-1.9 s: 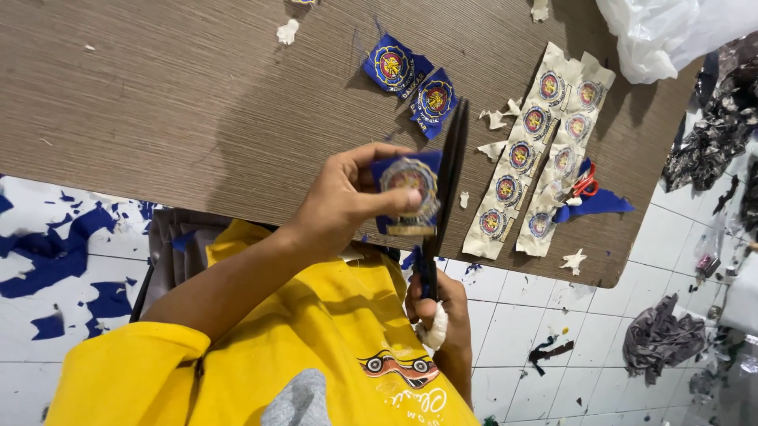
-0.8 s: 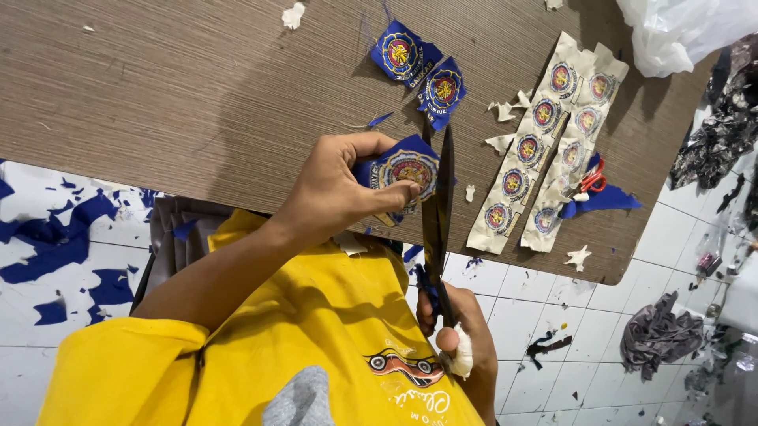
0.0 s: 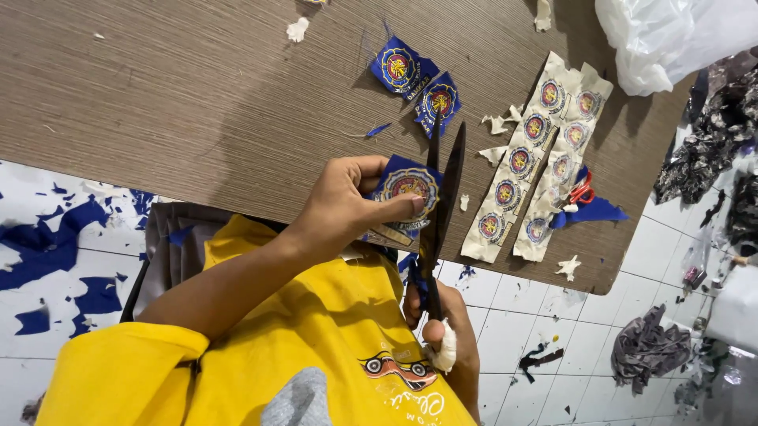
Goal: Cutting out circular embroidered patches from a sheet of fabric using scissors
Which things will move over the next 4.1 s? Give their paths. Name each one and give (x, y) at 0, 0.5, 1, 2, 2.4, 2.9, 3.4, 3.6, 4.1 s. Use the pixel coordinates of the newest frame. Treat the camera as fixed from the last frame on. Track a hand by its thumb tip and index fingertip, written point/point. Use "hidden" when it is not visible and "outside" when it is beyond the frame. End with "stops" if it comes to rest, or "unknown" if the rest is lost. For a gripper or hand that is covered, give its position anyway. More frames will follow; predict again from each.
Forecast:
round emblem patch on blue fabric with paper backing: (406, 198) (403, 189) (394, 179) (407, 196) (411, 204) (403, 195) (402, 200) (407, 203) (413, 196)
left hand: (424, 202)/(420, 190) (419, 201)/(416, 185) (414, 181)/(409, 168) (424, 192)/(410, 175) (425, 194)/(409, 184) (422, 191)/(416, 181) (422, 196)/(422, 195) (425, 193)/(421, 198) (425, 188)/(429, 185)

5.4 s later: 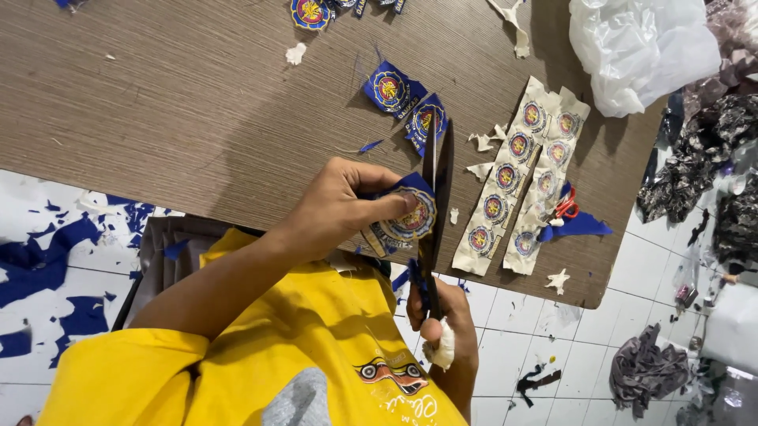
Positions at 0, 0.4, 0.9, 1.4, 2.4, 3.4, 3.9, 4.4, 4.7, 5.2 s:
large black scissors: (430, 243) (534, 201) (554, 199) (446, 251) (442, 251) (572, 202) (576, 217) (560, 223) (526, 196) (421, 261)
round emblem patch on blue fabric with paper backing: (404, 213) (409, 229) (411, 235) (412, 211) (408, 209) (425, 240) (429, 229) (417, 219) (397, 167) (402, 152)
left hand: (416, 203)/(420, 203) (421, 236)/(427, 196) (424, 233)/(428, 214) (422, 202)/(419, 200) (419, 201)/(421, 197) (396, 302)/(404, 223) (406, 262)/(405, 238) (425, 230)/(432, 215) (405, 186)/(403, 196) (406, 175)/(403, 173)
right hand: (439, 334)/(417, 314) (429, 272)/(432, 266) (440, 255)/(453, 254) (468, 334)/(425, 298) (458, 330)/(426, 318) (447, 231)/(472, 240) (462, 220)/(481, 241) (438, 225)/(457, 243) (414, 247)/(430, 235) (442, 331)/(408, 316)

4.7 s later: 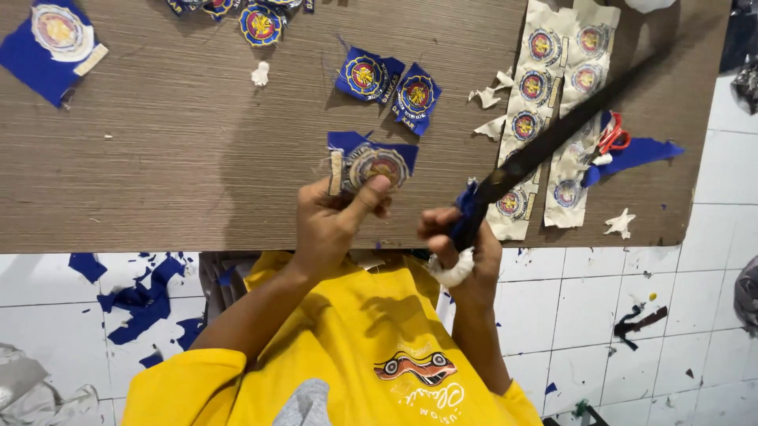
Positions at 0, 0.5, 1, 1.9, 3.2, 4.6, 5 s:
large black scissors: (539, 150) (427, 254) (426, 243) (423, 232) (425, 243) (428, 236) (428, 237)
round emblem patch on blue fabric with paper backing: (373, 166) (366, 153) (378, 164) (377, 180) (365, 174) stops
left hand: (386, 183)/(389, 194) (376, 176)/(375, 174) (394, 187)/(388, 190) (398, 192)/(395, 191) (385, 190)/(371, 194) (391, 187)/(366, 198) (391, 182)/(342, 193)
right hand: (427, 234)/(443, 218) (451, 329)/(431, 308) (457, 327)/(431, 311) (449, 318)/(424, 301) (446, 329)/(438, 310) (446, 317)/(441, 301) (449, 322)/(438, 303)

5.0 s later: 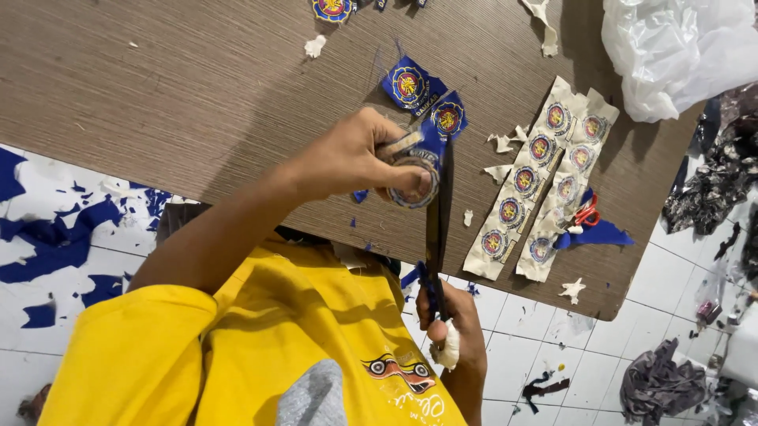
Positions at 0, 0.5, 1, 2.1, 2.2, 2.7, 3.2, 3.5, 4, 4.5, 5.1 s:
large black scissors: (435, 248) (438, 244) (441, 244) (442, 233) (443, 230) (444, 221) (425, 219) (412, 222) (418, 240) (420, 236) (423, 234)
round emblem patch on blue fabric with paper backing: (412, 170) (419, 191) (419, 189) (423, 186) (423, 185) (416, 160) (403, 139) (398, 128) (402, 136) (401, 147) (402, 149)
left hand: (431, 183)/(382, 178) (437, 196)/(399, 203) (422, 199)/(419, 203) (440, 190)/(427, 196) (442, 189)/(432, 194) (426, 181)/(414, 130) (409, 161)/(391, 126) (398, 151)/(389, 135) (404, 162)/(397, 150) (409, 173)/(391, 167) (412, 167)/(412, 160)
right hand: (442, 332)/(421, 315) (454, 335)/(413, 302) (455, 328)/(421, 305) (442, 315)/(421, 295) (437, 313)/(419, 294) (441, 305)/(419, 287) (419, 290)/(405, 279) (405, 284)/(395, 282) (444, 321)/(405, 300) (440, 322)/(409, 303) (438, 318)/(409, 300)

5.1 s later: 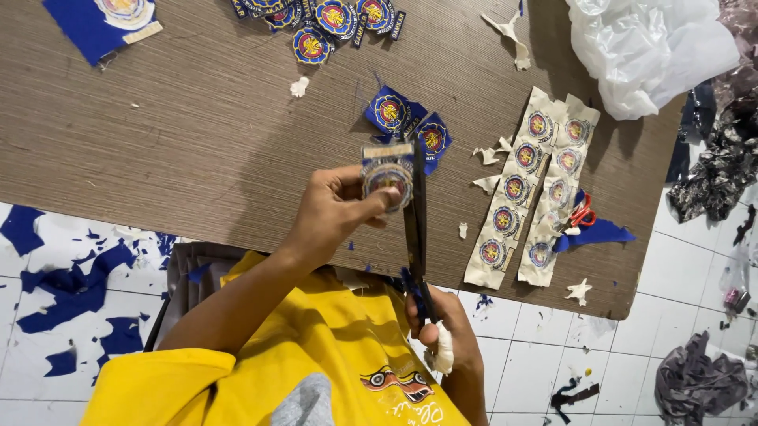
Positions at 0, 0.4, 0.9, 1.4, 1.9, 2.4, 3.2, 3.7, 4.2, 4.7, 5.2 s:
large black scissors: (417, 254) (420, 253) (421, 254) (423, 257) (423, 259) (434, 250) stops
round emblem patch on blue fabric with paper backing: (387, 179) (391, 185) (393, 183) (393, 184) (395, 180) (417, 186) (426, 194) (416, 194) (415, 199) (436, 213) (450, 222)
left hand: (397, 194)/(398, 187) (404, 199)/(400, 200) (403, 198)/(400, 201) (400, 201)/(374, 213) (388, 190)/(367, 195) (416, 194)/(387, 198) (426, 204)/(401, 208) (429, 199)/(430, 188) (429, 203)/(432, 193) (429, 199)/(425, 186) (440, 225)/(409, 234)
right hand: (437, 336)/(412, 319) (433, 329)/(412, 315) (437, 330)/(415, 317) (438, 338)/(423, 325) (429, 334)/(425, 326) (438, 335)/(418, 318) (440, 340)/(417, 321) (442, 345)/(420, 324) (439, 337)/(420, 319) stops

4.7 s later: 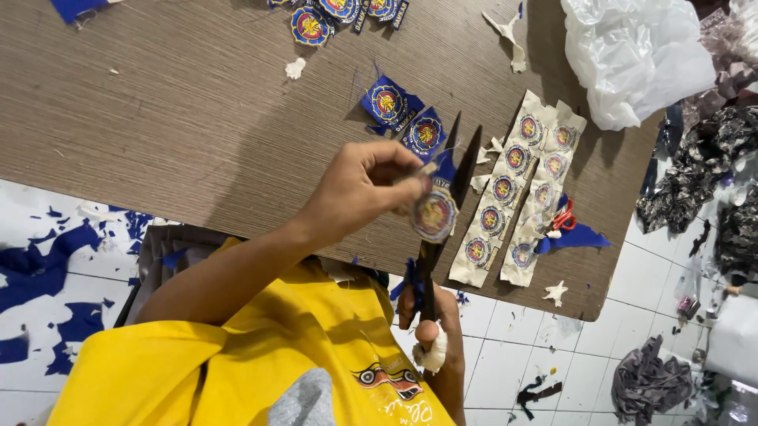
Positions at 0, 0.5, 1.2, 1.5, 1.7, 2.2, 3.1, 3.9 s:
round emblem patch on blue fabric with paper backing: (435, 206) (449, 215) (450, 216) (448, 215) (446, 216) (445, 214) (435, 225) (408, 185)
left hand: (428, 191)/(424, 177) (439, 218)/(406, 226) (441, 220)/(424, 230) (442, 222)/(430, 234) (440, 222)/(427, 234) (415, 214)/(420, 209) (419, 210)/(426, 193) (402, 175)/(403, 167)
right hand: (434, 333)/(408, 310) (428, 332)/(407, 311) (420, 329)/(404, 308) (419, 328)/(402, 308) (414, 327)/(405, 309) (436, 316)/(409, 296) (448, 341)/(416, 325) (437, 317)/(413, 308)

